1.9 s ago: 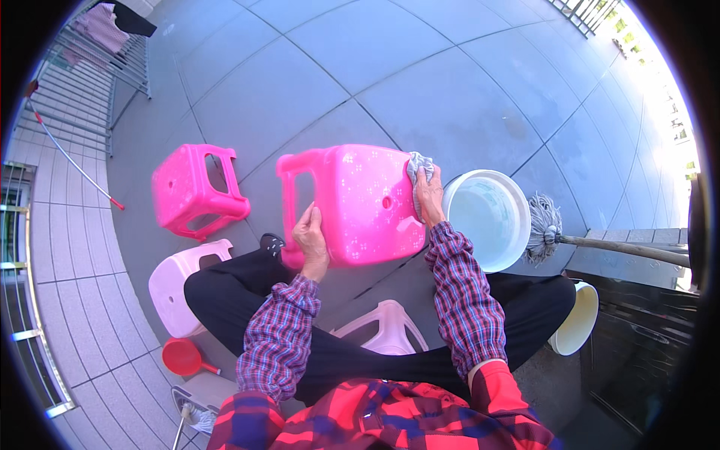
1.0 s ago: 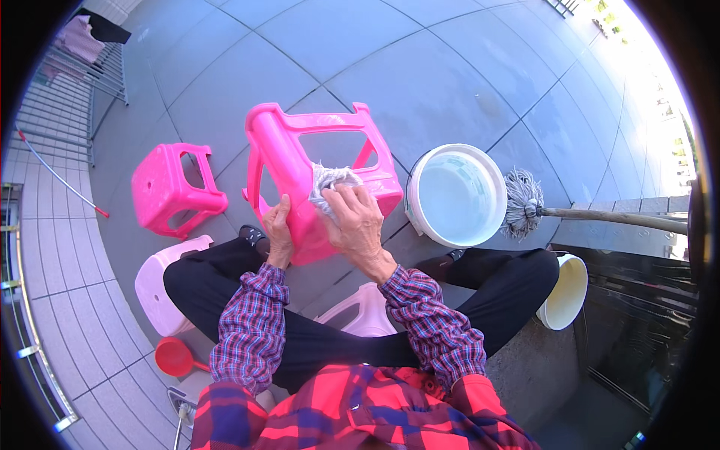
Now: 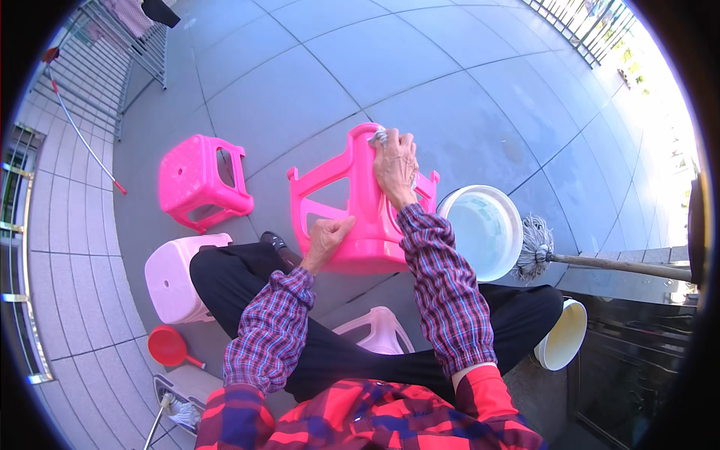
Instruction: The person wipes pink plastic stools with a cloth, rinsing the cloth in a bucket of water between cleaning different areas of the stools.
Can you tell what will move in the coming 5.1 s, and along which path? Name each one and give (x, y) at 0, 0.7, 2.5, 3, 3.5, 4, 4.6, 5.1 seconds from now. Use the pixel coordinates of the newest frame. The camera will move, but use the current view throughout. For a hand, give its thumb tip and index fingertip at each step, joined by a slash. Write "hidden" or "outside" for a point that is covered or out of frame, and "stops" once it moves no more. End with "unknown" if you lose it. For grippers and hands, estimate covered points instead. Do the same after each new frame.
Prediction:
bright pink plastic stool: (360, 205) (344, 208) (356, 211) (361, 212) (360, 213) (348, 197) (353, 197) (353, 210)
gray-white cloth: (381, 139) (325, 170) (351, 157) (386, 154) (376, 142) (406, 203) (408, 207) (412, 162)
left hand: (349, 217)/(332, 237) (307, 190)/(316, 201) (334, 194)/(350, 208) (353, 191)/(373, 216) (354, 188)/(368, 209) (297, 179)/(310, 177) (292, 188)/(304, 191) (294, 195)/(306, 199)
right hand: (371, 149)/(378, 140) (328, 186)/(330, 168) (358, 182)/(350, 172) (393, 175)/(387, 162) (389, 152)/(383, 142) (409, 224)/(412, 206) (406, 220)/(409, 205) (413, 167)/(417, 150)

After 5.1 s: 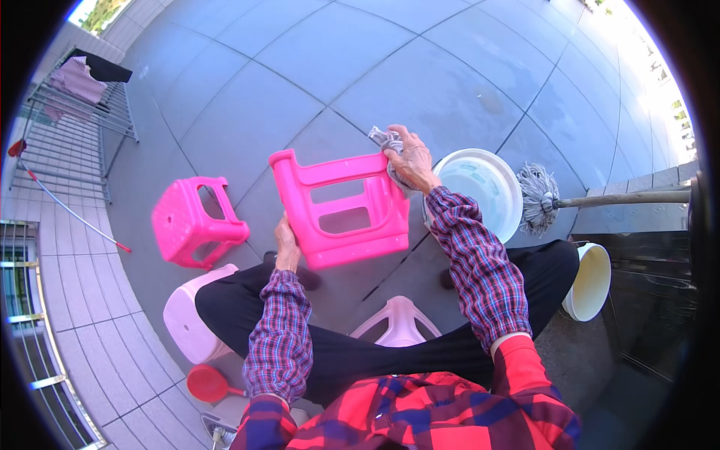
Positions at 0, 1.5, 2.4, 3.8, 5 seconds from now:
bright pink plastic stool: (343, 208) (338, 241) (330, 250) (329, 217) (364, 225)
gray-white cloth: (389, 144) (373, 191) (399, 262) (372, 242) (425, 180)
left hand: (284, 209)/(297, 209) (333, 200)/(315, 221) (337, 198)/(332, 211) (287, 189)/(281, 211) (288, 204)/(284, 225)
right hand: (391, 149)/(391, 131) (369, 187)/(374, 172) (386, 247)/(386, 235) (381, 249)/(370, 228) (427, 176)/(437, 143)

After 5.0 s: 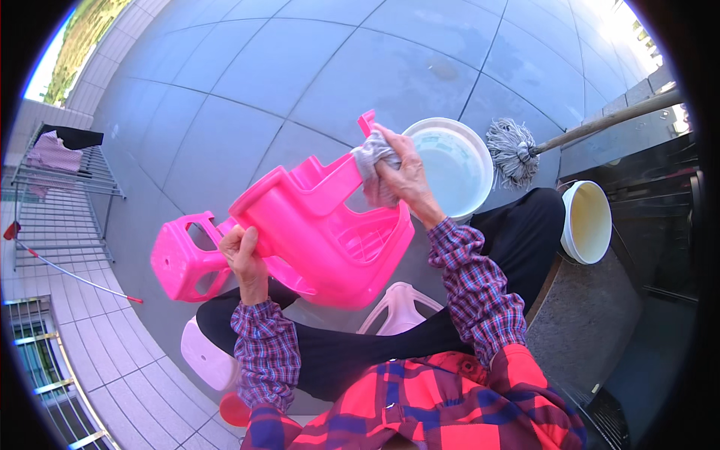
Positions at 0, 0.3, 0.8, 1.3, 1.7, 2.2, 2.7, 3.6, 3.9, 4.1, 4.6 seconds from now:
bright pink plastic stool: (326, 225) (328, 221) (319, 233) (337, 239) (339, 238) (333, 247) (332, 249) (298, 245) (299, 233) (315, 238) (282, 233)
gray-white cloth: (376, 166) (400, 167) (382, 197) (382, 209) (377, 216) (375, 211) (389, 195) (361, 230) (342, 190) (334, 188) (348, 236)
left hand: (253, 224)/(254, 243) (229, 226)/(238, 236) (234, 223)/(244, 230) (257, 228)/(268, 224) (308, 211)/(283, 200) (344, 216)/(332, 224) (307, 230)/(297, 242) (251, 223)/(251, 240) (262, 221)/(259, 239) (270, 217)/(267, 234) (242, 207)/(246, 227)
right hand: (377, 162)/(378, 128) (395, 152)/(392, 115) (383, 182)/(377, 151) (385, 196)/(384, 165) (381, 202)/(388, 172) (375, 202)/(350, 186) (378, 184)/(362, 172) (370, 231)/(357, 219) (341, 197)/(341, 174) (331, 194)/(329, 168) (351, 249)/(344, 223)

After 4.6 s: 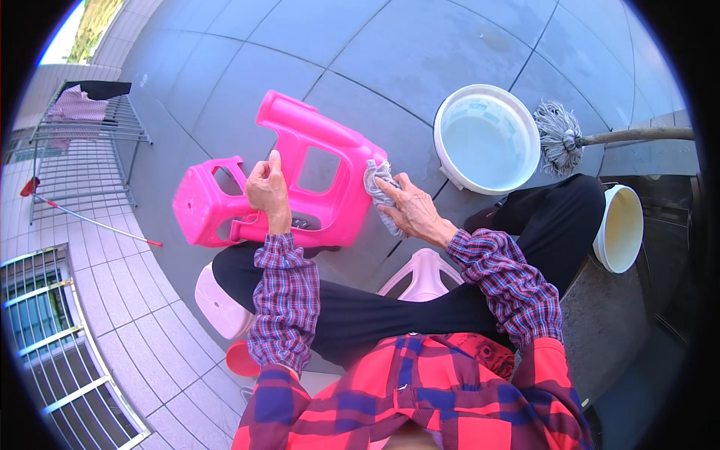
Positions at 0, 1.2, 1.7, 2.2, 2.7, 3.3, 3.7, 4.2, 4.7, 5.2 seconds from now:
bright pink plastic stool: (313, 180) (350, 197) (369, 189) (385, 191) stops
gray-white cloth: (382, 191) (411, 178) (461, 180) (441, 153) (440, 149) (408, 177) (401, 195) (397, 201) (435, 160) (475, 140)
left hand: (273, 150)/(276, 171) (335, 145)/(331, 168) (341, 136)/(338, 155) (363, 123)/(358, 145) (364, 124)/(359, 144) (369, 124)/(362, 145) (365, 128)/(361, 146) (365, 130)/(360, 148) (366, 129)/(362, 148) (358, 126)/(353, 146)
right hand: (384, 205)/(379, 177) (407, 197)/(407, 190) (443, 161)/(447, 152) (441, 173)/(439, 164) (443, 155)/(441, 151) (411, 199)/(410, 190) (420, 212)/(404, 201) (416, 220)/(409, 212) (437, 176)/(438, 171) (478, 122)/(475, 121)

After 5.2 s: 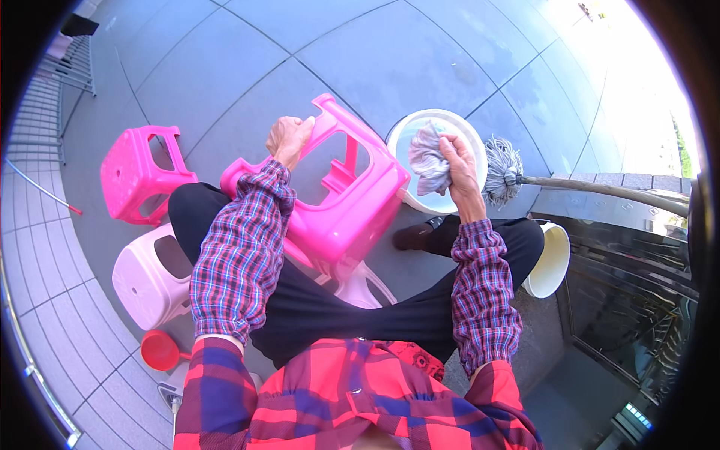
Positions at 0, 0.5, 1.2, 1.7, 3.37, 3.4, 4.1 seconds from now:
bright pink plastic stool: (328, 189) (322, 191) (329, 193) (328, 202) (310, 144) (313, 141) (333, 163)
gray-white cloth: (429, 160) (370, 155) (368, 126) (402, 189) (356, 150) (348, 147) (349, 140)
left hand: (316, 121)/(305, 140) (324, 127)/(314, 144) (330, 129)/(318, 145) (314, 146)/(301, 171) (319, 161)/(302, 159) (304, 155)/(294, 152) (243, 151)/(254, 140)
right hand: (437, 145)/(433, 143) (376, 160)/(376, 138) (364, 129)/(372, 116) (400, 185)/(400, 169) (355, 168)/(359, 153) (349, 175)/(352, 161) (332, 170)/(324, 148)

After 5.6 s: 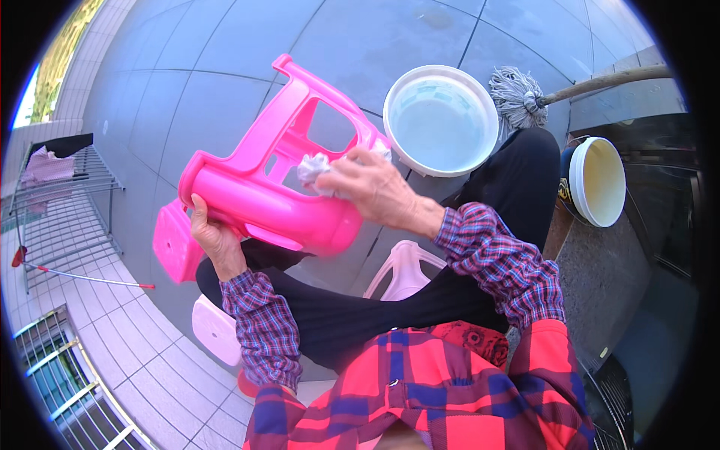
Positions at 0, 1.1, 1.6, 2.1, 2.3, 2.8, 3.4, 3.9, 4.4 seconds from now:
bright pink plastic stool: (287, 169) (336, 200) (277, 179) (295, 164) (298, 174) (294, 166) (307, 172) (311, 178) (324, 187)
gray-white cloth: (318, 171) (356, 187) (345, 145) (377, 118) (347, 162) (340, 156) (386, 122) (387, 151) (368, 172)
left hand: (192, 195)/(203, 182) (332, 214)/(317, 223) (299, 181)/(292, 205) (322, 183)/(312, 207) (318, 185)/(311, 207) (314, 189)/(305, 211) (306, 209)/(289, 228) (353, 240)/(316, 231) (370, 207)/(352, 200)
right hand: (341, 191)/(325, 182) (361, 205)/(344, 189) (343, 172)/(341, 145) (370, 121)/(368, 105) (357, 187)/(339, 174) (338, 185)/(335, 171) (373, 119)/(368, 91) (369, 151)/(371, 125) (360, 168)/(363, 137)

